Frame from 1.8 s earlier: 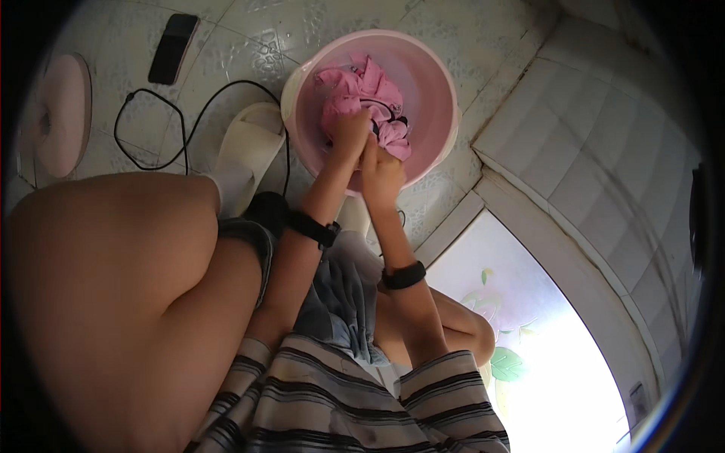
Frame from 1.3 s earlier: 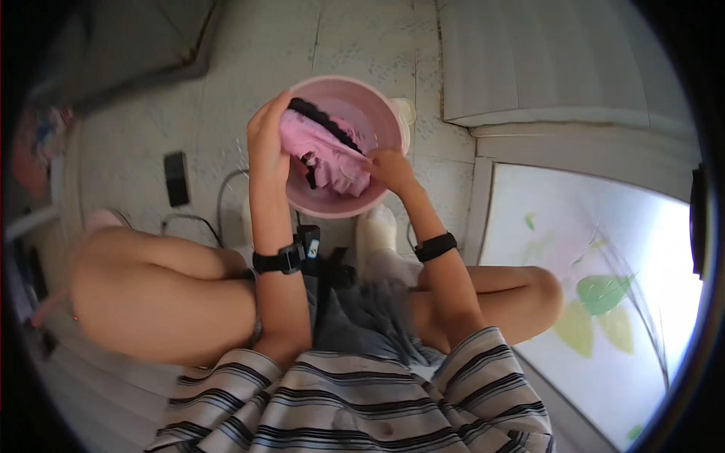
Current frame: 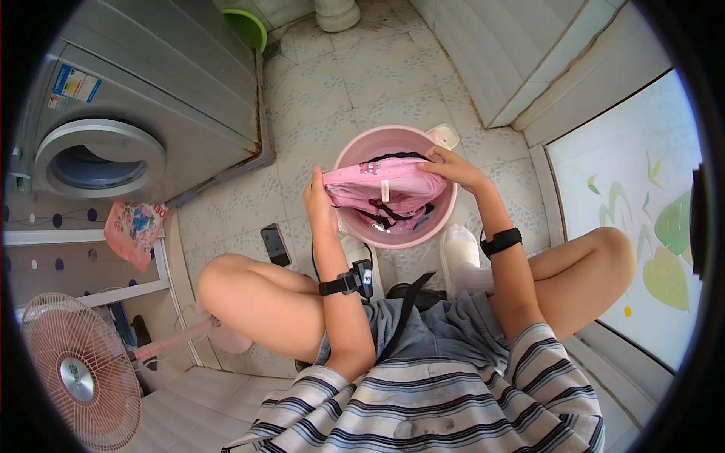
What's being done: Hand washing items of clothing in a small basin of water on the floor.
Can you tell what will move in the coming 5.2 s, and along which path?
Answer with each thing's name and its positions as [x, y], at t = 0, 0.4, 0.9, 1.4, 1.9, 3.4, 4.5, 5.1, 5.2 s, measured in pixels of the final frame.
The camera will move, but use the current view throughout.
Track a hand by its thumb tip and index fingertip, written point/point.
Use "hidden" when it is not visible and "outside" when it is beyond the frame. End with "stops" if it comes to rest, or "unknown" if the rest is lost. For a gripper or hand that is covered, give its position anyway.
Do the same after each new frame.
pink garment with black trim: [383, 190] [366, 175] [372, 185] [378, 187] [388, 183] [392, 195] [378, 168] [413, 155] [419, 151]
left hand: [316, 168]/[331, 171] [319, 170]/[332, 164] [359, 172]/[353, 154] [344, 180]/[340, 159] [419, 197]/[392, 164] [427, 199]/[423, 191] [392, 156]/[389, 171] [411, 185]/[394, 161] [425, 206]/[407, 168]
right hand: [422, 165]/[423, 161] [380, 133]/[368, 133] [392, 207]/[393, 166] [406, 189]/[404, 176] [406, 182]/[391, 165] [395, 168]/[410, 180] [386, 195]/[390, 181] [400, 173]/[406, 163] [399, 164]/[404, 150]

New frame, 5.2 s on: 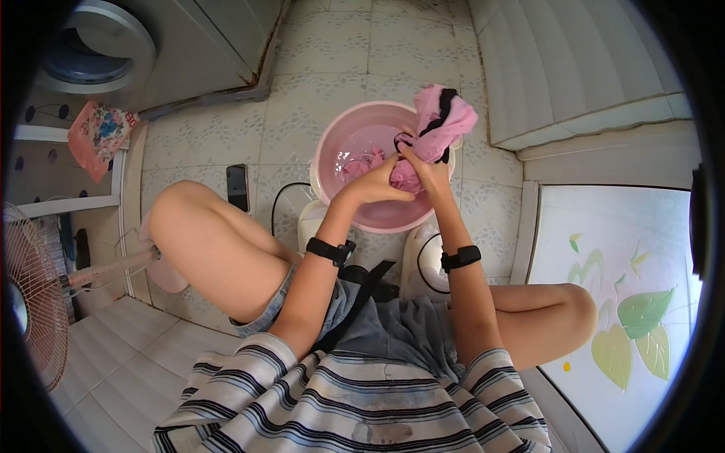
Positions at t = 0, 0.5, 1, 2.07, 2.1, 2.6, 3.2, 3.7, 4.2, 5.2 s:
pink garment with black trim: [426, 142] [416, 136] [417, 142] [428, 139] [431, 139] [442, 139] [425, 142] [396, 142] [423, 166] [403, 146]
left hand: [413, 199]/[405, 154] [409, 181]/[400, 164] [410, 189]/[406, 167] [394, 172]/[393, 158] [393, 173]/[393, 159] [386, 167]/[391, 156] [361, 153]/[361, 136] [378, 135]/[382, 119] [410, 149]/[419, 136] [422, 161]/[391, 120]
right hand: [402, 147]/[411, 135] [393, 140]/[397, 143] [398, 149]/[398, 156] [412, 139]/[411, 143] [414, 138]/[413, 144] [426, 139]/[426, 145] [416, 149]/[419, 144] [375, 182]/[393, 152] [393, 179]/[394, 173] [390, 173]/[406, 159]

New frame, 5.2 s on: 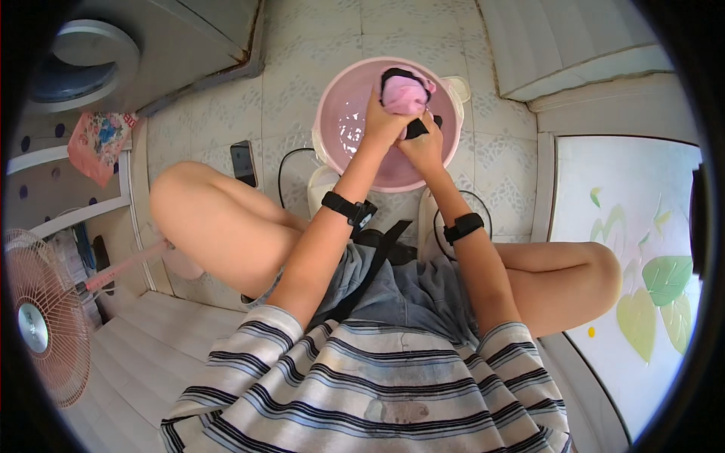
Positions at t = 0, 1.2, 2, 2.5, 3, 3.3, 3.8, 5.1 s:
pink garment with black trim: [406, 100] [373, 103] [382, 91] [394, 100] [394, 103] [374, 102] [372, 104] [386, 113]
left hand: [426, 112]/[389, 74] [370, 89]/[370, 87] [386, 82]/[382, 72] [397, 98]/[393, 77] [394, 94]/[396, 81] [356, 84]/[357, 79] [359, 88]/[374, 81] [371, 77]/[378, 71]
right hand: [395, 129]/[410, 113] [391, 136]/[407, 98] [408, 116]/[418, 90] [398, 130]/[402, 113] [409, 139]/[403, 124] [393, 131]/[405, 84] [400, 125]/[409, 86] [399, 153]/[392, 141]

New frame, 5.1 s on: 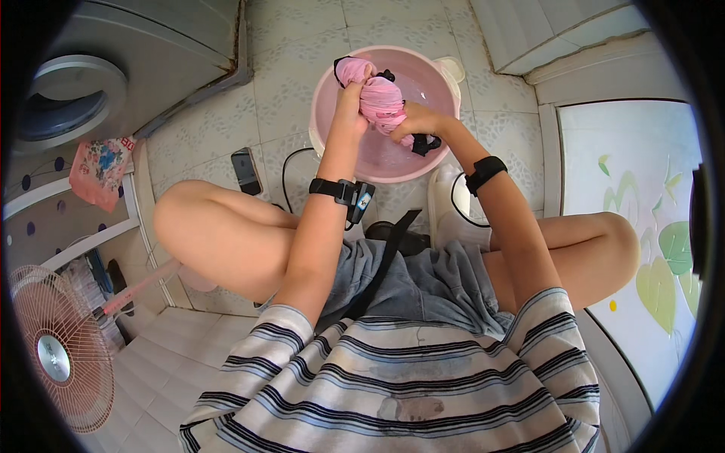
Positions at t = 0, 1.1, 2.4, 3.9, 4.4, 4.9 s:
pink garment with black trim: [381, 102] [342, 93] [399, 119] [398, 117] [392, 110] [398, 120]
left hand: [361, 67]/[368, 61] [310, 75]/[306, 75] [362, 81]/[382, 85] [353, 71]/[368, 68] [341, 58]/[361, 62] [389, 74]/[395, 87]
right hand: [399, 141]/[391, 130] [397, 102]/[405, 119] [423, 106]/[413, 103] [433, 100]/[430, 96] [439, 97]/[439, 88] [431, 105]/[421, 92]

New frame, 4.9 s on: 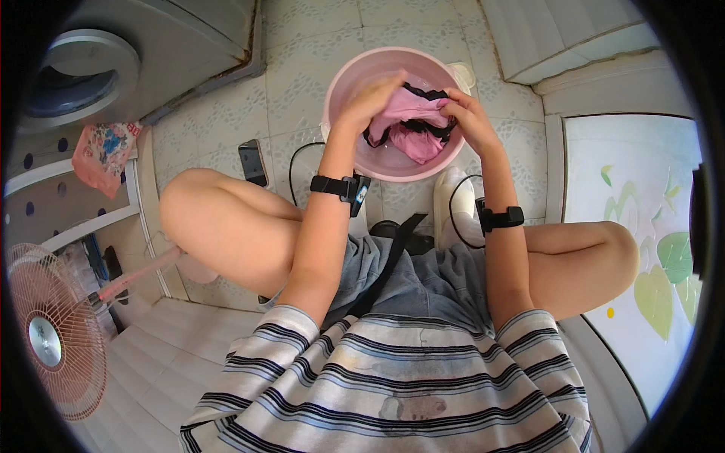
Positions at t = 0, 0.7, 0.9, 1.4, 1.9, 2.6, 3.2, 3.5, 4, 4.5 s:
pink garment with black trim: [410, 120] [421, 120] [420, 114] [393, 123] [408, 125] [393, 125] [385, 124] [413, 123] [432, 123] [410, 121]
left hand: [404, 74]/[409, 88] [407, 84]/[413, 86] [410, 85]/[414, 90] [403, 97]/[415, 99] [441, 119]/[451, 118] [435, 111]/[449, 115] [406, 101]/[420, 103] [424, 89]/[434, 93] [420, 154]/[410, 142] [392, 78]/[408, 88]
right hand: [443, 107]/[434, 95] [443, 111]/[445, 121] [471, 82]/[466, 89] [407, 90]/[421, 106] [438, 101]/[447, 116] [422, 112]/[435, 131] [422, 95]/[430, 110] [465, 87]/[447, 97] [483, 79]/[480, 75] [439, 113]/[440, 115]

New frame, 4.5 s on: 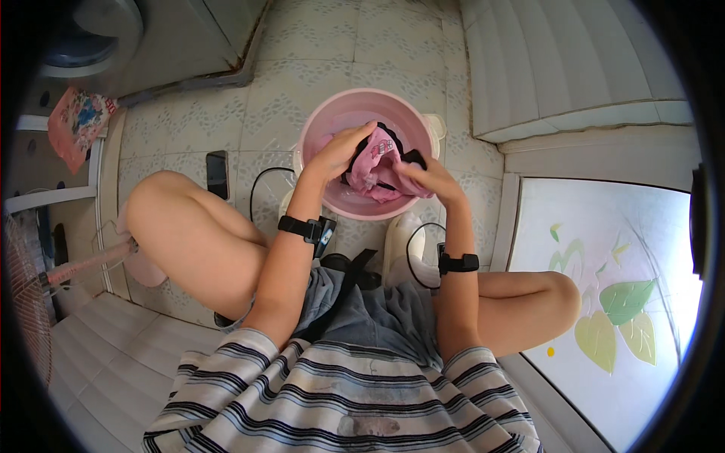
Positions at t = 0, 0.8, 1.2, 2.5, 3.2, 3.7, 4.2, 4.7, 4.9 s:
pink garment with black trim: [379, 165] [361, 149] [362, 153] [384, 161] [376, 162] [381, 159] [367, 150] [374, 149] [365, 147]
left hand: [373, 122]/[385, 134] [365, 126]/[382, 130] [373, 150]/[382, 151] [389, 142]/[399, 150] [388, 141]/[395, 152] [371, 130]/[380, 139] [354, 142]/[362, 142] [362, 147]/[370, 149] [334, 156]/[343, 158]
right hand: [408, 162]/[407, 164] [398, 135]/[400, 141] [375, 150]/[389, 164] [433, 119]/[423, 127] [401, 134]/[401, 134] [401, 127]/[404, 139] [356, 157]/[363, 157] [356, 150]/[365, 159] [337, 155]/[347, 167]

